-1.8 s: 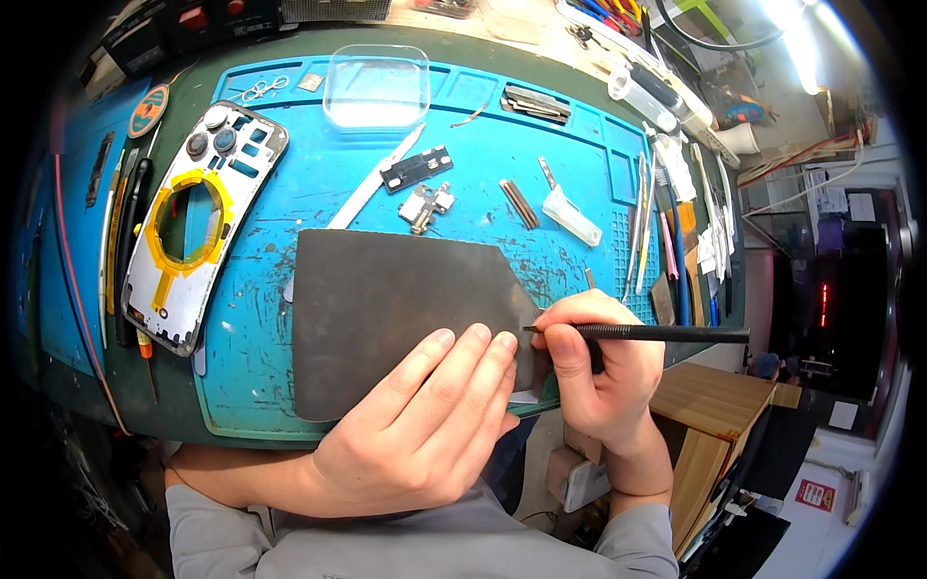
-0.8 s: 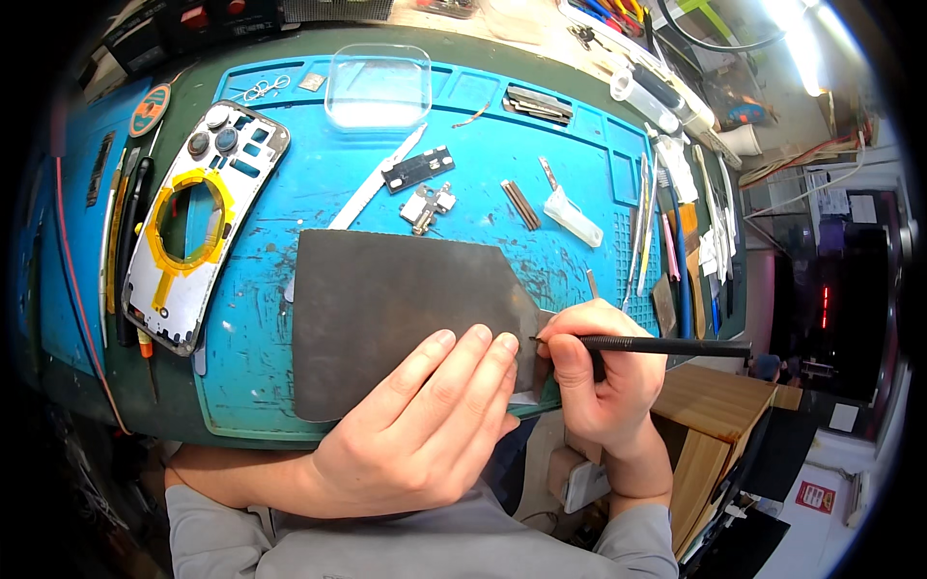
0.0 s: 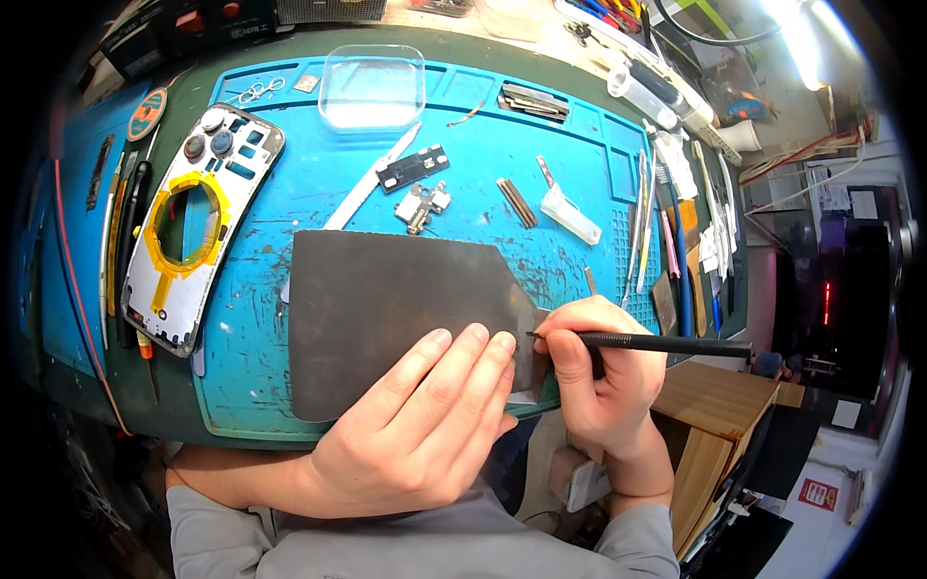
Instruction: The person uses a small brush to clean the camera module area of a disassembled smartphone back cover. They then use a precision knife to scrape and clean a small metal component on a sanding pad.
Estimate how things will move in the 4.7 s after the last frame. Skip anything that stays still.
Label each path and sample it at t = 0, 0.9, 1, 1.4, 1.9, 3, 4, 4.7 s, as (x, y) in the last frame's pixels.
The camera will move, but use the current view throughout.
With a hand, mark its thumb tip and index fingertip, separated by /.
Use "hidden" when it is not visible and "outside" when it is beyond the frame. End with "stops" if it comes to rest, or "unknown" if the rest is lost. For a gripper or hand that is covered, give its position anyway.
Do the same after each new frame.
black-handled precision knife: (637, 342) (636, 349) (633, 339) (635, 351) (633, 343) (629, 336) (629, 332) (669, 337)
right hand: (538, 333)/(546, 332) (539, 337)/(543, 335) (537, 334)/(541, 334) (537, 337)/(544, 336) (536, 333)/(542, 334) (532, 331)/(539, 330) (535, 329)/(540, 327) (628, 344)/(590, 337)

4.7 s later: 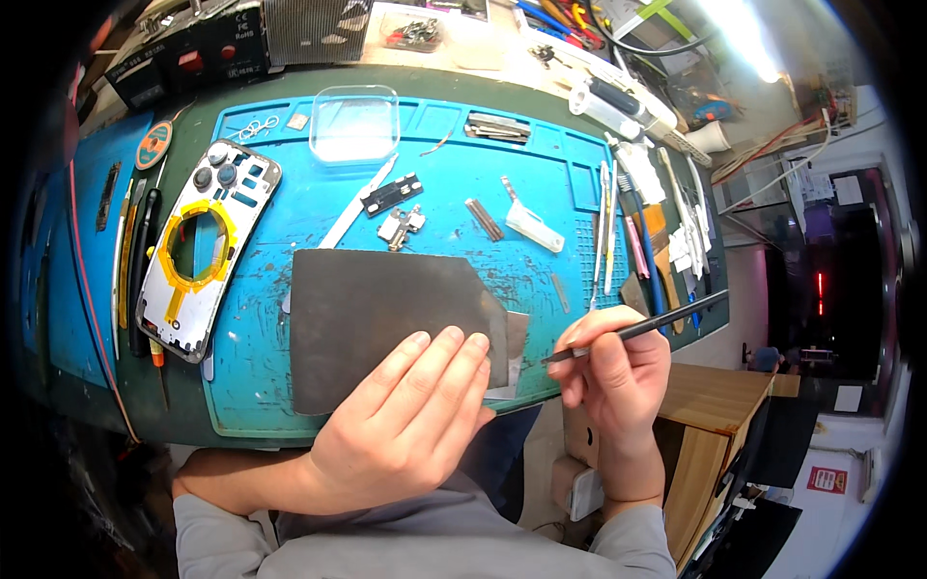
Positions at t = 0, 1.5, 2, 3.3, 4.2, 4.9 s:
black-handled precision knife: (634, 329) (597, 431) (526, 438) (574, 414) (573, 415) (594, 410)
left hand: (475, 406)/(471, 364) (478, 417)/(479, 367) (463, 431)/(473, 377) (455, 432)/(457, 385) (448, 443)/(454, 387) (456, 432)/(454, 385)
right hand: (596, 337)/(561, 334) (569, 431)/(577, 393) (509, 429)/(508, 413) (551, 404)/(562, 383) (551, 402)/(561, 381) (559, 407)/(584, 381)

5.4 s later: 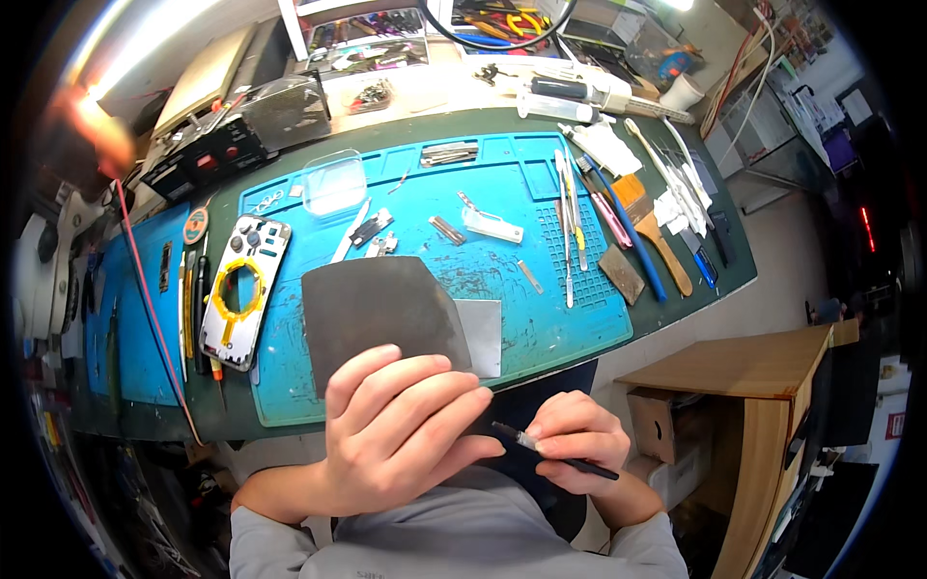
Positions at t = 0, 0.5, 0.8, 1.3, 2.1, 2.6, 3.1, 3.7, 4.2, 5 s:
black-handled precision knife: (556, 453) (585, 455) (562, 454) hidden hidden hidden hidden (560, 475) (575, 363) (552, 349)
left hand: (496, 441)/(476, 401) (529, 485)/(522, 470) (546, 457)/(559, 442) (549, 464)/(561, 457) (540, 456)/(547, 446) (537, 457)/(542, 449) (539, 461)/(547, 452) (538, 476)/(545, 467) (469, 411)/(459, 352) (481, 417)/(465, 363)
right hand: (518, 469)/(528, 450) (627, 463)/(594, 449) (585, 442)/(561, 445) (561, 437)/(544, 438) (562, 425)/(544, 421) (558, 430)/(540, 427) (564, 427)/(547, 428) (558, 485)/(546, 457) (560, 376)/(521, 345) (547, 365)/(496, 341)

